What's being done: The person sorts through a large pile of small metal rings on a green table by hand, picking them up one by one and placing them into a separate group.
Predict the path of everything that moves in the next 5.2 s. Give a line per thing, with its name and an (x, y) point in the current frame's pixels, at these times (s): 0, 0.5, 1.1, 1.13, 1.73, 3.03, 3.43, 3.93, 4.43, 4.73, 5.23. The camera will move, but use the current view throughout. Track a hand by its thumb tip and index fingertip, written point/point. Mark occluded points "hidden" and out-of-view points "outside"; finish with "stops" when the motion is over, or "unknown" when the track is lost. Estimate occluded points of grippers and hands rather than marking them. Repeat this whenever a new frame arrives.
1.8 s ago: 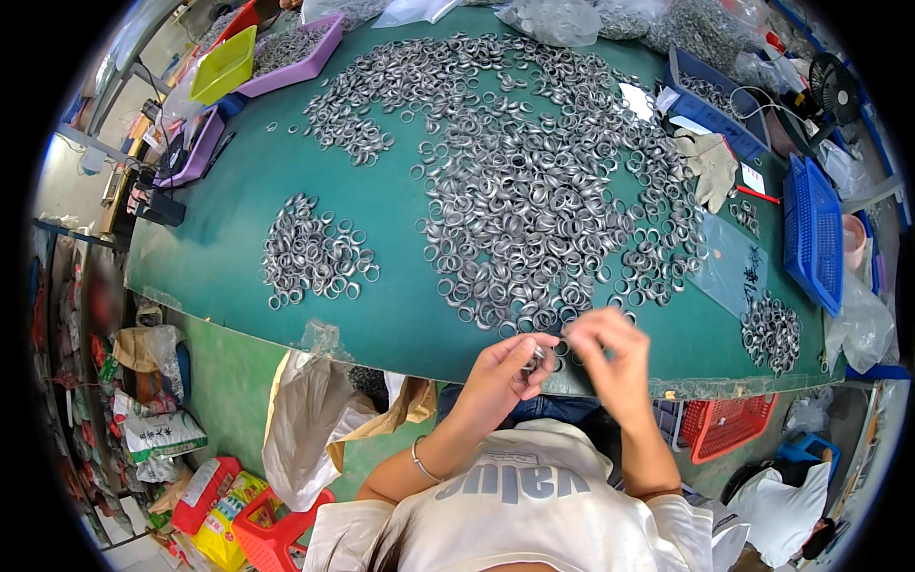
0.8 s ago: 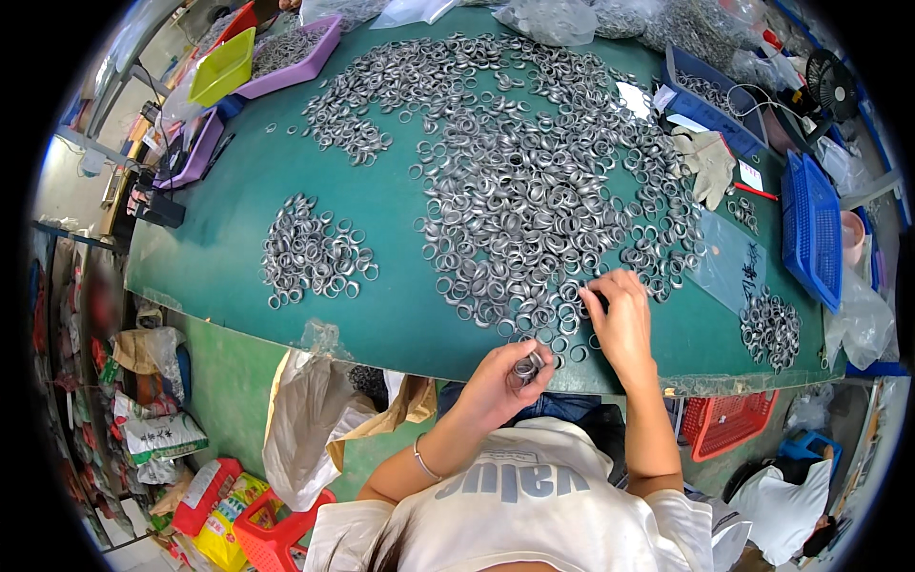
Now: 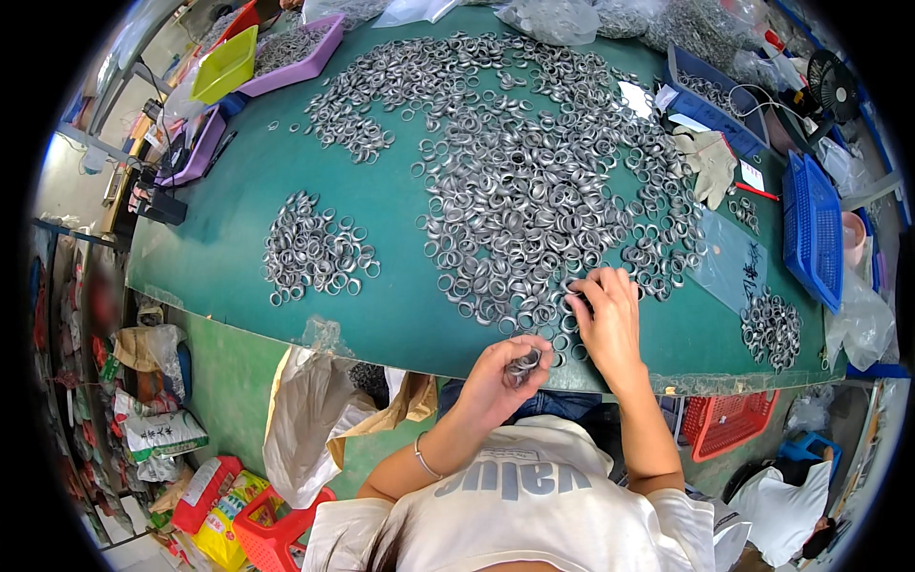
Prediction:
bunch of metal rings: (522, 368) (527, 379) (526, 371) (526, 372) (525, 380) (526, 379) (528, 376) (531, 376) (528, 380) (406, 284) hidden
silver metal ring: (570, 290) (580, 324) hidden hidden hidden hidden hidden hidden hidden hidden hidden
silver metal ring: hidden hidden hidden hidden hidden (590, 320) (563, 344) hidden hidden hidden hidden
silver metal ring: hidden hidden hidden hidden hidden hidden hidden (592, 325) (557, 344) hidden hidden
left hand: (525, 344)/(546, 344) (540, 348)/(551, 337) (538, 360)/(550, 342) (538, 362)/(550, 342) (534, 346)/(556, 352) (541, 351)/(556, 342) (538, 342)/(558, 348) (542, 350)/(554, 345) (549, 349)/(556, 336) (423, 274)/(418, 259) (361, 236)/(358, 224)
right hand: (578, 298)/(582, 289) (583, 328)/(583, 325) (583, 304)/(589, 302) (585, 307)/(591, 305) (596, 317)/(599, 306) (594, 329)/(600, 322) (581, 350)/(579, 339) (598, 328)/(590, 326) (572, 360)/(565, 344) (595, 319)/(596, 298) (601, 309)/(604, 294)

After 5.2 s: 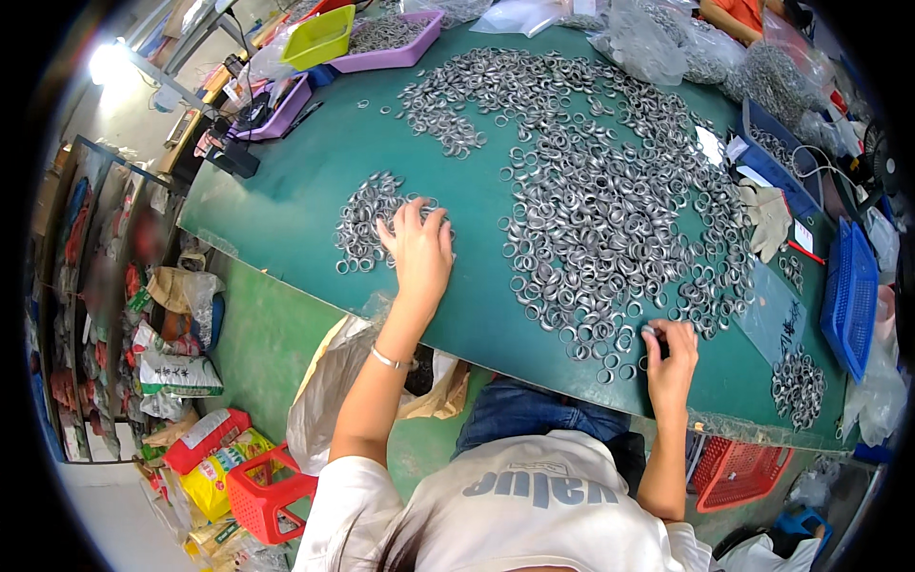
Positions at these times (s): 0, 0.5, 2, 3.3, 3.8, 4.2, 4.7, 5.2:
silver metal ring: (648, 330) (582, 379) hidden hidden hidden hidden hidden hidden
silver metal ring: hidden hidden hidden (604, 333) (590, 371) hidden hidden hidden
silver metal ring: hidden hidden hidden hidden hidden hidden (607, 358) (585, 381)
left hand: (441, 226)/(440, 214) (576, 372)/(595, 368) (576, 380)/(592, 366) (570, 368)/(586, 358) (577, 368)/(589, 365) (572, 367)/(584, 355) (574, 372)/(582, 369) (578, 389)/(586, 367)
right hand: (652, 337)/(656, 323) (599, 388)/(602, 372) (641, 338)/(643, 328) (610, 345)/(614, 332) (599, 373)/(598, 370) (611, 337)/(618, 338) (608, 362)/(613, 356) (596, 378)/(585, 381)

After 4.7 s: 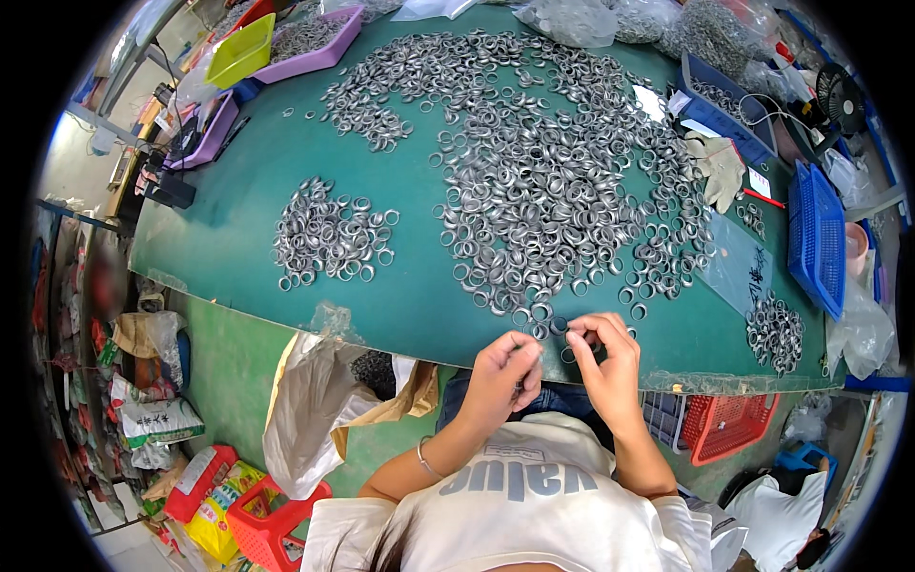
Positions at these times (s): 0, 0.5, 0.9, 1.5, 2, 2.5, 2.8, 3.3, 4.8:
bunch of metal rings: (519, 385) (516, 371) (509, 382) (506, 368) (508, 375) (519, 369) (518, 380) (511, 378) hidden
silver metal ring: (569, 335) (549, 362) hidden hidden hidden hidden hidden hidden hidden
left hand: (536, 354)/(544, 350) (543, 371)/(548, 347) (519, 350)/(532, 347) (527, 349)/(540, 339) (517, 342)/(528, 330) (546, 365)/(552, 356) (536, 352)/(545, 370) (518, 341)/(525, 359) (452, 241)/(456, 213)
right hand: (571, 338)/(575, 331) (560, 357)/(549, 362) (546, 346)/(554, 332) (560, 349)/(557, 344) (555, 352)/(549, 330) (550, 359)/(550, 355) (557, 358)/(553, 362) (539, 369)/(542, 355) (608, 338)/(609, 328)

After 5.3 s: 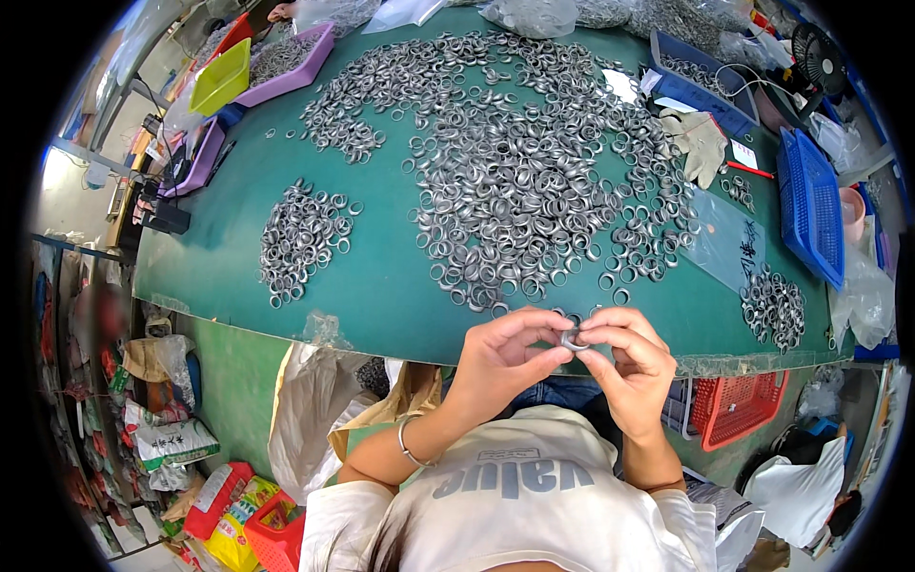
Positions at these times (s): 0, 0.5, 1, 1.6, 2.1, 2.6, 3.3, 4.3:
silver metal ring: (575, 340) (572, 351) (566, 352) (560, 346) (567, 357) (590, 368) (590, 353) hidden
left hand: (562, 355)/(568, 322) (556, 366)/(562, 337) (555, 364)/(559, 334) (546, 351)/(553, 343) (550, 355)/(560, 340) (570, 372)/(585, 347) (572, 363)/(588, 333) (475, 313)/(466, 285)
right hand: (579, 354)/(585, 336) (575, 368)/(586, 343) (571, 362)/(572, 349) (567, 349)/(563, 344) (575, 353)/(579, 342) (591, 363)/(604, 359) (598, 350)/(607, 347) (561, 218)/(555, 184)

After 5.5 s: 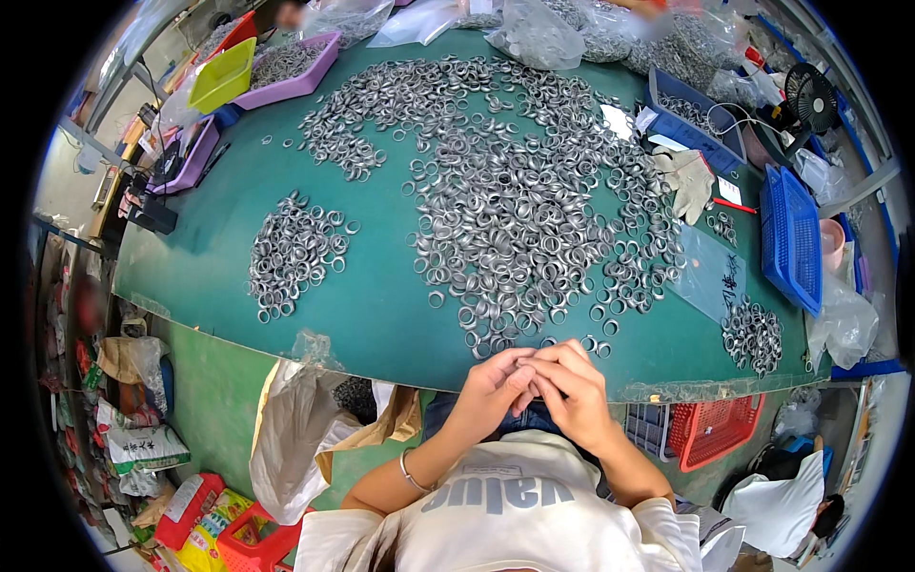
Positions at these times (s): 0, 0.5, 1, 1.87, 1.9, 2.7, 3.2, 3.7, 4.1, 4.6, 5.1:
bunch of metal rings: hidden (503, 377) (504, 379) (503, 399) (502, 400) (514, 381) (513, 382) (481, 371) (467, 372) (490, 375) (515, 378)
silver metal ring: hidden hidden hidden (558, 308) (559, 309) (556, 368) (559, 367) (622, 211) (641, 146) hidden hidden
left hand: (527, 370)/(538, 353) (511, 377)/(524, 366) (506, 370)/(522, 360) (522, 369)/(537, 351) (522, 370)/(536, 349) (553, 388)/(555, 354) (553, 385)/(556, 351) (511, 363)/(515, 339) (494, 360)/(501, 343) (503, 366)/(519, 352) (541, 369)/(546, 344)
right hand: (538, 378)/(528, 362) (560, 315)/(559, 316) (579, 285)/(586, 283) (564, 312)/(569, 306) (564, 313)/(568, 307) (562, 374)/(569, 362) (574, 376)/(575, 362) (636, 244)/(631, 251) (646, 150)/(642, 146) (574, 291)/(582, 281) (548, 355)/(535, 365)

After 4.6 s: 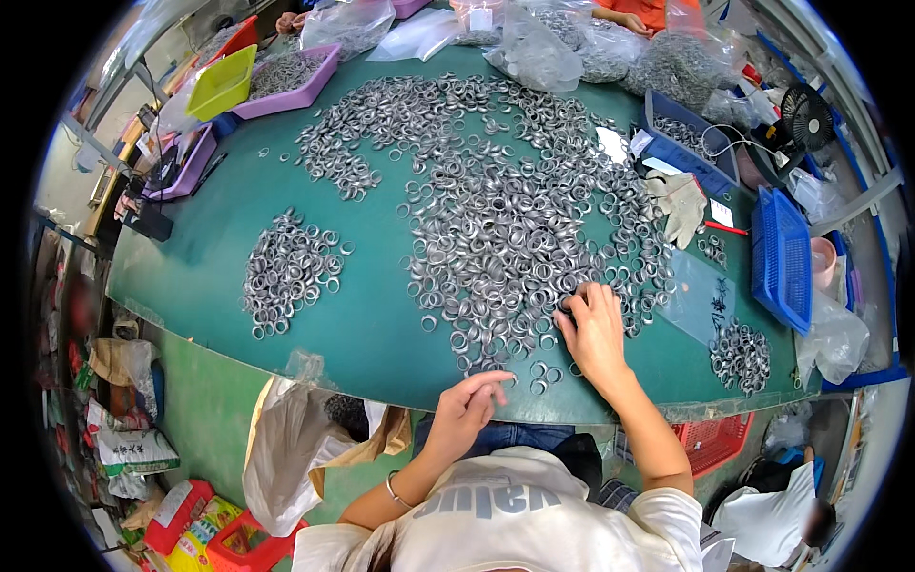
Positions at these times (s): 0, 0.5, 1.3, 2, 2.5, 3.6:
bunch of metal rings: (481, 399) (505, 402) (517, 402) (511, 403) stops
left hand: (493, 390)/(509, 376) (531, 393)/(535, 370) (525, 366)/(537, 360) (524, 369)/(535, 353) (523, 374)/(538, 360) (519, 361)/(535, 361)
right hand: (563, 316)/(571, 306) (537, 380)/(524, 389) (539, 373)/(540, 366) (551, 351)/(548, 352) (562, 290)/(565, 287) (564, 284)/(562, 271)

